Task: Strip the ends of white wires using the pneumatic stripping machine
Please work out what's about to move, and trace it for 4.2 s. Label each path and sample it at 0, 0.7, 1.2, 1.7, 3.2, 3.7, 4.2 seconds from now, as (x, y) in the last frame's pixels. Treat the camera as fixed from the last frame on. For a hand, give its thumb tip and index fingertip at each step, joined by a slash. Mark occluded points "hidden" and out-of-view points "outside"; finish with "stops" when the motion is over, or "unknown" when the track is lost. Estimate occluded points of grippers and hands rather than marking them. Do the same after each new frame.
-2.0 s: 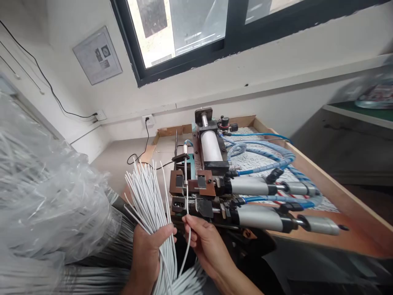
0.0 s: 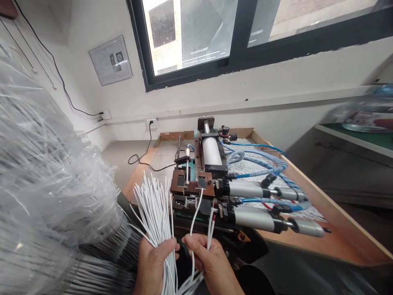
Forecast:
large bundle of white wires: (160, 231) (159, 229) (158, 219) (161, 218) (160, 226) (161, 229) (160, 221)
small bunch of red-tipped white wires: (209, 238) (200, 231) (209, 225) (201, 219) (206, 236) (199, 233) (205, 229)
left hand: (175, 237)/(171, 235) (177, 237)/(173, 234) (172, 226)/(169, 222) (177, 225)/(174, 219) (174, 234)/(172, 232) (176, 234)/(173, 228) (173, 225)/(170, 223)
right hand: (188, 234)/(187, 249) (182, 227)/(178, 234) (187, 218)/(185, 221) (184, 213)/(179, 221) (188, 226)/(182, 231) (186, 221)/(180, 229) (188, 216)/(184, 220)

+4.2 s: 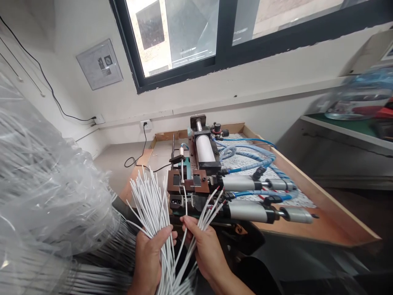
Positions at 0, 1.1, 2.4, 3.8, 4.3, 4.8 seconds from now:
small bunch of red-tipped white wires: (201, 227) (201, 222) (201, 222) (211, 246) (213, 247) (217, 249)
right hand: (185, 216)/(181, 220) (185, 213)/(182, 220) (184, 212)/(183, 218) (188, 241)/(193, 256) (191, 242)/(188, 243) (194, 242)/(190, 244)

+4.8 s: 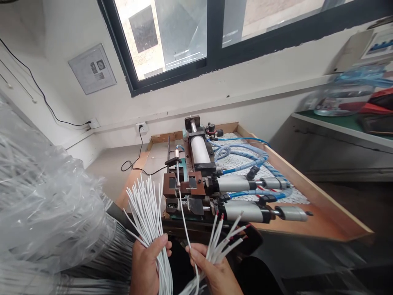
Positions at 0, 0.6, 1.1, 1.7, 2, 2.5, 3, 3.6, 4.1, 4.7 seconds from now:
large bundle of white wires: (152, 229) (148, 231) (150, 226) (144, 225) (136, 225) (145, 223) (149, 224) (151, 229) (152, 227) (150, 219)
small bunch of red-tipped white wires: (214, 253) (206, 253) (187, 263) (205, 254) (210, 256) (203, 227) (198, 225) (204, 232) (191, 231) (203, 224)
left hand: (166, 234)/(161, 235) (164, 232)/(160, 229) (167, 231)/(162, 221) (160, 227)/(155, 220) (153, 225)/(148, 221) (157, 220)/(154, 216) (165, 225)/(158, 219) (168, 230)/(162, 225) (167, 228)/(163, 223) (158, 216)/(157, 214)
right hand: (191, 247)/(187, 249) (187, 253)/(181, 256) (174, 277)/(170, 289) (180, 254)/(176, 250) (181, 257)/(184, 272) (185, 218)/(186, 232) (181, 215)/(179, 224) (183, 225)/(180, 234) (171, 235)/(170, 236) (182, 217)/(185, 229)

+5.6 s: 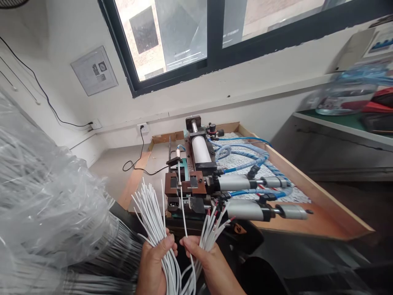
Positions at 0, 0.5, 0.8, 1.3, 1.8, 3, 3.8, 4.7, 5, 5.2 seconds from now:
small bunch of red-tipped white wires: (207, 242) (197, 234) (203, 236) (196, 232) (206, 236) (203, 225) (201, 228) (196, 224) (202, 228) (204, 230)
left hand: (171, 237)/(167, 232) (173, 239)/(171, 237) (173, 241)/(172, 238) (174, 241)/(172, 238) (173, 239)/(170, 237) (174, 233)/(171, 228) (171, 233)/(169, 230) (172, 230)/(170, 226) (173, 231)/(173, 226) (168, 228)/(168, 228)
right hand: (186, 236)/(186, 250) (180, 229)/(176, 234) (180, 232)/(178, 244) (178, 231)/(175, 238) (183, 228)/(182, 235) (186, 217)/(186, 227) (183, 224)/(183, 234) (179, 221)/(177, 224) (182, 224)/(182, 228) (184, 229)/(184, 234)

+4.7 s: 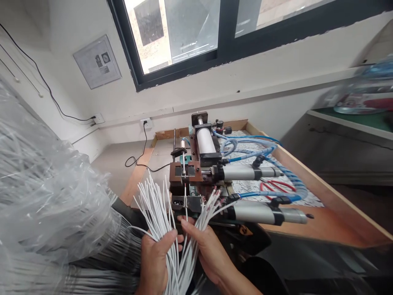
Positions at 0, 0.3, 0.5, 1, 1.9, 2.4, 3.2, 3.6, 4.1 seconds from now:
large bundle of white wires: (161, 229) (161, 229) (159, 227) (159, 229) (156, 228) (147, 239) (171, 263) (160, 253) (157, 243)
small bunch of red-tipped white wires: (201, 225) (208, 229) (210, 232) (213, 236) (215, 237) (227, 285) outside (228, 284) hidden
left hand: (176, 230)/(174, 225) (177, 231)/(176, 225) (172, 228)/(171, 227) (172, 229)/(171, 228) (171, 229)/(169, 228) (167, 240)/(163, 234) (195, 278)/(187, 266) (181, 259)/(175, 251) (178, 247)/(170, 239)
right hand: (184, 221)/(181, 224) (186, 225)/(186, 228) (188, 229)/(188, 234) (192, 233)/(193, 244) (195, 235)/(191, 240) outside outside (206, 288)/(198, 288) (207, 280)/(203, 278)

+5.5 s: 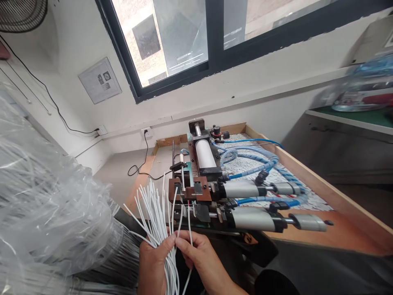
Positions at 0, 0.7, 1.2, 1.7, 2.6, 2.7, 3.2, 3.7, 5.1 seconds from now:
large bundle of white wires: (158, 234) (157, 224) (160, 229) (164, 235) (166, 236) (164, 234) (163, 231) (164, 239) (163, 233)
few red-tipped white wires: (190, 238) (204, 231) (199, 231) (209, 237) (205, 236) (205, 234) (202, 227) (210, 242) (225, 265)
left hand: (175, 234)/(173, 230) (170, 221)/(167, 218) (178, 230)/(173, 226) (178, 233)/(176, 232) (180, 238)/(177, 232) (176, 234)/(175, 231) (175, 231)/(171, 224) (179, 242)/(176, 235) (174, 234)/(172, 235)
right hand: (177, 237)/(175, 244) (187, 223)/(191, 234) (183, 224)/(180, 233) (190, 229)/(186, 238) (184, 228)/(182, 237) (186, 226)/(183, 233) (183, 219)/(181, 225) (187, 236)/(185, 245) (194, 250)/(191, 258)

